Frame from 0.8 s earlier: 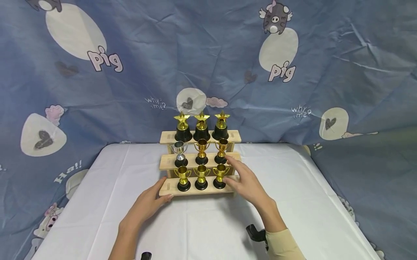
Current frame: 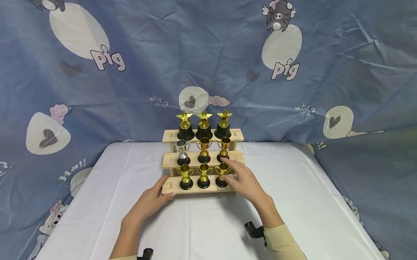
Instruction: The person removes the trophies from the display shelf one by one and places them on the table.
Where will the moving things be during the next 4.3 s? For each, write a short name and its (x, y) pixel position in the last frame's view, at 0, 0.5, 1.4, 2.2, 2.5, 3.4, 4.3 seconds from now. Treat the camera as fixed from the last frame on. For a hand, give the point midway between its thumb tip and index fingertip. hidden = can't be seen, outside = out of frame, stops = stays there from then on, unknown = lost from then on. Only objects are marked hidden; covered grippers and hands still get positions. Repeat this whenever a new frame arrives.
small gold cup trophy: (223, 176) (224, 177) (242, 172) (252, 165) (253, 164) (251, 160) (248, 159)
right hand: (217, 167) (218, 169) (238, 163) (248, 157) (249, 155) (247, 153) (243, 152)

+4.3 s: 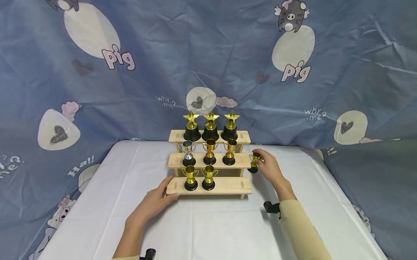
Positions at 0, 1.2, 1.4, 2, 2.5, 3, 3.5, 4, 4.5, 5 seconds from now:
right hand: (249, 155) (253, 152) (251, 152) (238, 161) (226, 165) (221, 168) (215, 169) (211, 172) (209, 172) (205, 172)

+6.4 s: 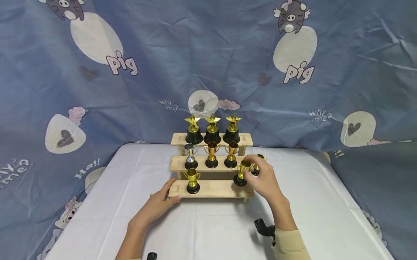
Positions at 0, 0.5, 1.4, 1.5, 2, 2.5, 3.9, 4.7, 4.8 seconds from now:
small gold cup trophy: (243, 173) (258, 170) (274, 165) (274, 166) (273, 167) (271, 165) stops
right hand: (239, 165) (256, 161) (271, 158) (272, 159) (270, 160) (269, 158) (265, 156) (228, 167) (225, 168)

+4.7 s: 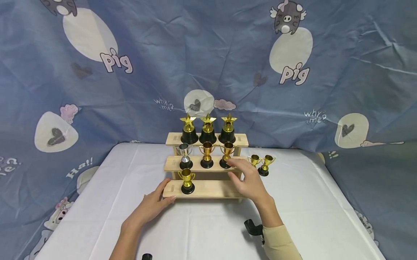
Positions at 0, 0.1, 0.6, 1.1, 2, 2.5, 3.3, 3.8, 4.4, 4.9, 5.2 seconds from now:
small gold cup trophy: (187, 181) (187, 181) (187, 181) (187, 181) (187, 181) (186, 183) (201, 181) (214, 177) (230, 174) (241, 171) (249, 169)
right hand: (223, 167) (220, 168) (205, 173) (194, 173) (183, 177) (181, 179) (196, 174) (209, 168) (225, 163) (238, 160) (247, 158)

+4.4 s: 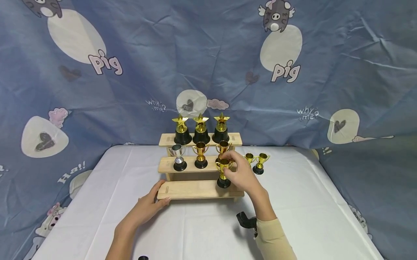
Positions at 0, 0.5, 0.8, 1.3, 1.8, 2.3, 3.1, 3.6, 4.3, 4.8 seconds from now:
small gold cup trophy: (224, 173) (236, 170) (245, 168) (261, 164) (272, 163) (275, 164) (273, 162) stops
right hand: (218, 163) (232, 160) (241, 157) (256, 155) (268, 156) (273, 157) (272, 156) (271, 155) (271, 156) (271, 152)

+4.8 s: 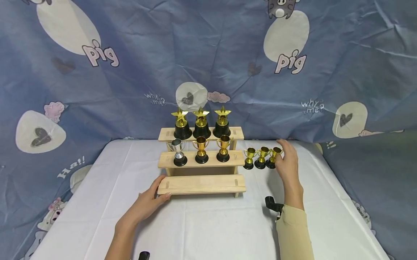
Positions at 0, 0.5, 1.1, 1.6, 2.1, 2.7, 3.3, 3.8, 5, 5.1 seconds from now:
small bronze cup trophy: (223, 149) (223, 149) (223, 149) (223, 149) (223, 149) (223, 149) (224, 151) (225, 153) (238, 152) (241, 152)
right hand: (274, 147) (263, 142) (251, 142) (238, 142) (226, 146) (221, 147) (221, 148) (222, 150) (236, 145) (237, 145)

